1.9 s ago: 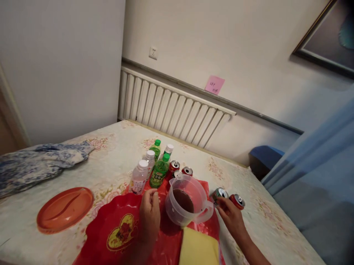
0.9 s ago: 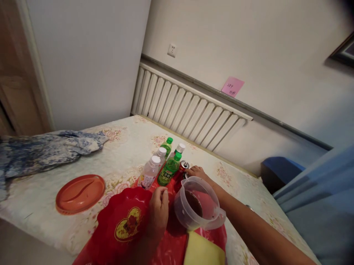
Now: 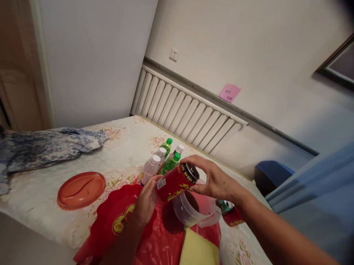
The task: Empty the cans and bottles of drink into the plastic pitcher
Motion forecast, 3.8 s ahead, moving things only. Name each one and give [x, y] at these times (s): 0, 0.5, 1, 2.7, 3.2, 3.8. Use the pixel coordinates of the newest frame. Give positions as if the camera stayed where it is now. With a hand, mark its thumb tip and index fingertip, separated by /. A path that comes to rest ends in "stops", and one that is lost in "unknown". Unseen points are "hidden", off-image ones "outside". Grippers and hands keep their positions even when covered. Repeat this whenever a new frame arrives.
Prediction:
red can with black rim: [177, 181] [167, 205] [166, 199] [167, 193] stops
left hand: [156, 179]/[162, 177] [157, 205]/[170, 188] [165, 217]/[169, 186] [165, 204]/[165, 184] stops
right hand: [190, 187]/[181, 163] [179, 208]/[158, 187] [187, 201]/[172, 178] [219, 207]/[216, 217] stops

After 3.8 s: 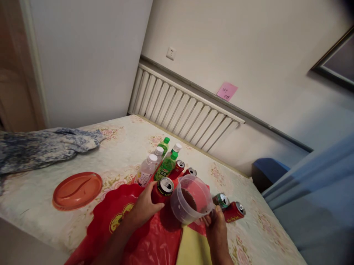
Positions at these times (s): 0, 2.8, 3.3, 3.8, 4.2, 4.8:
clear plastic pitcher: [189, 202] hidden [220, 245] [213, 235] [212, 234] [210, 228]
red can with black rim: [163, 191] [168, 195] [175, 201] stops
left hand: [161, 203]/[160, 183] [166, 207]/[166, 186] [173, 215]/[176, 192] [170, 218]/[176, 194] stops

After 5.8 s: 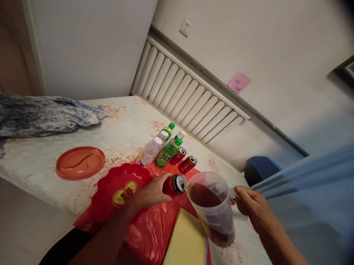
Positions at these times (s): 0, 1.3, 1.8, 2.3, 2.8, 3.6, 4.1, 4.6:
clear plastic pitcher: [212, 207] [212, 207] [212, 208] [212, 207] [211, 208] [207, 201] [196, 190] [187, 188]
red can with black rim: [175, 185] [175, 186] [175, 185] [175, 186] [175, 186] [173, 182] [166, 171] [164, 168]
left hand: [168, 197]/[176, 178] [168, 197]/[175, 178] [168, 197]/[175, 178] [167, 197]/[175, 178] [167, 197]/[175, 178] [168, 193]/[174, 173] [165, 181]/[163, 162] [163, 178]/[161, 160]
right hand: [234, 186]/[239, 205] [233, 185]/[241, 203] [232, 185]/[243, 204] [231, 185]/[242, 203] [231, 185]/[242, 204] [238, 189]/[243, 208] [227, 187]/[228, 200] [215, 189]/[214, 201]

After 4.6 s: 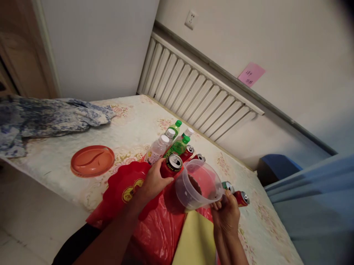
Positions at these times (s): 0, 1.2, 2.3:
red can with black rim: [171, 166] [168, 221] [248, 249]
left hand: [171, 177]/[168, 159] [173, 239]/[161, 204] [212, 244]/[209, 241]
right hand: [226, 189]/[225, 202] [233, 205]/[224, 199] [253, 256]/[253, 235]

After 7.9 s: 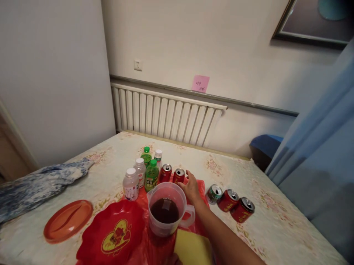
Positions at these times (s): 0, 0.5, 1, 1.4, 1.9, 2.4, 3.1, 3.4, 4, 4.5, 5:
red can with yellow lettering: [178, 177] [187, 184] [198, 192] [221, 247] outside outside outside outside outside outside outside

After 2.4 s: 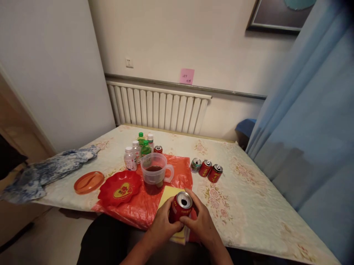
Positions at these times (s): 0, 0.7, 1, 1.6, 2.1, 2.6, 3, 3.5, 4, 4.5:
red can with yellow lettering: [180, 208] [183, 214] [181, 213] [180, 213] [180, 214] [179, 213] [178, 212] [179, 213] stops
left hand: [181, 222]/[181, 198] [182, 217]/[185, 201] [181, 215]/[183, 198] [178, 214]/[181, 200] [180, 220]/[180, 200] [177, 228]/[179, 201] [177, 225]/[178, 200] [178, 223]/[177, 199] [175, 226]/[176, 199] [175, 227]/[176, 201]
right hand: [185, 219]/[185, 190] [188, 208]/[186, 191] [186, 208]/[184, 192] [182, 215]/[183, 193] [182, 221]/[182, 195] [183, 229]/[181, 197] [181, 227]/[180, 198] [180, 227]/[180, 198] [179, 229]/[179, 199] [179, 230]/[179, 200]

